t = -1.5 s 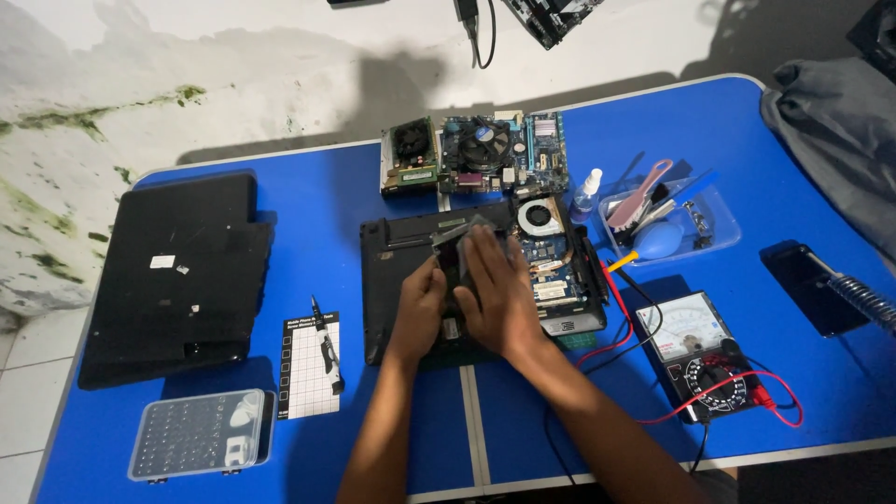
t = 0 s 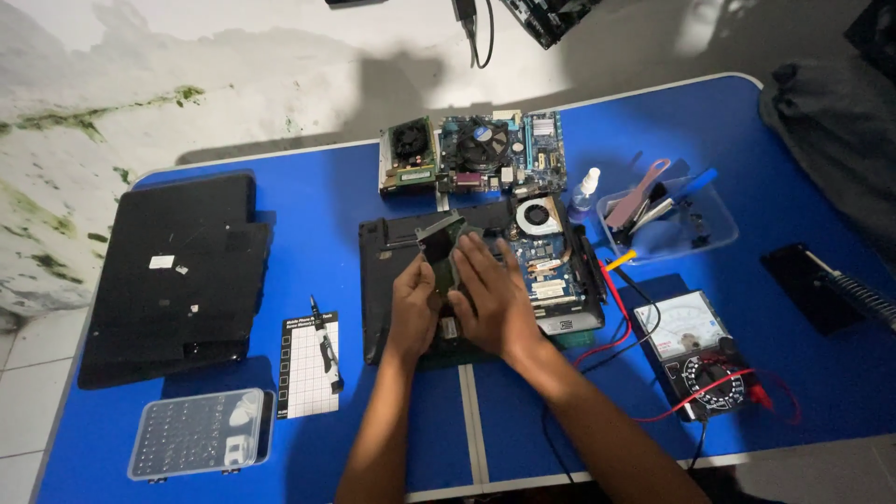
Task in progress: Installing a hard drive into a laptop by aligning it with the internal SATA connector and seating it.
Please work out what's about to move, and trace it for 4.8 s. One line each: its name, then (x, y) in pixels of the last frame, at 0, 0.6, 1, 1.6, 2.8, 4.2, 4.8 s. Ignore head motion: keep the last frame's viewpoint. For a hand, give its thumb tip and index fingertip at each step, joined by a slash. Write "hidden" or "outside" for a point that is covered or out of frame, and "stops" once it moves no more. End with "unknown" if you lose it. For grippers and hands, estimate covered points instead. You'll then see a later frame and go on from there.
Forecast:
hard drive with green circuit board and metal bracket: (444, 249) (440, 249) (437, 250) (430, 244) (419, 244) (411, 245) (411, 247)
small grey wiping cloth: (469, 245) (466, 250) (464, 253) hidden (437, 276) (431, 287) (441, 288)
left hand: (428, 260)/(437, 238) (418, 265)/(433, 247) (420, 263)/(428, 240) (410, 267)/(418, 246) (399, 267)/(406, 249) (390, 269)/(396, 250) (389, 259)/(401, 273)
right hand: (449, 291)/(454, 253) (440, 298)/(446, 259) (445, 292)/(455, 254) (435, 304)/(437, 266) (421, 324)/(423, 281) (424, 316)/(419, 279) (428, 325)/(421, 286)

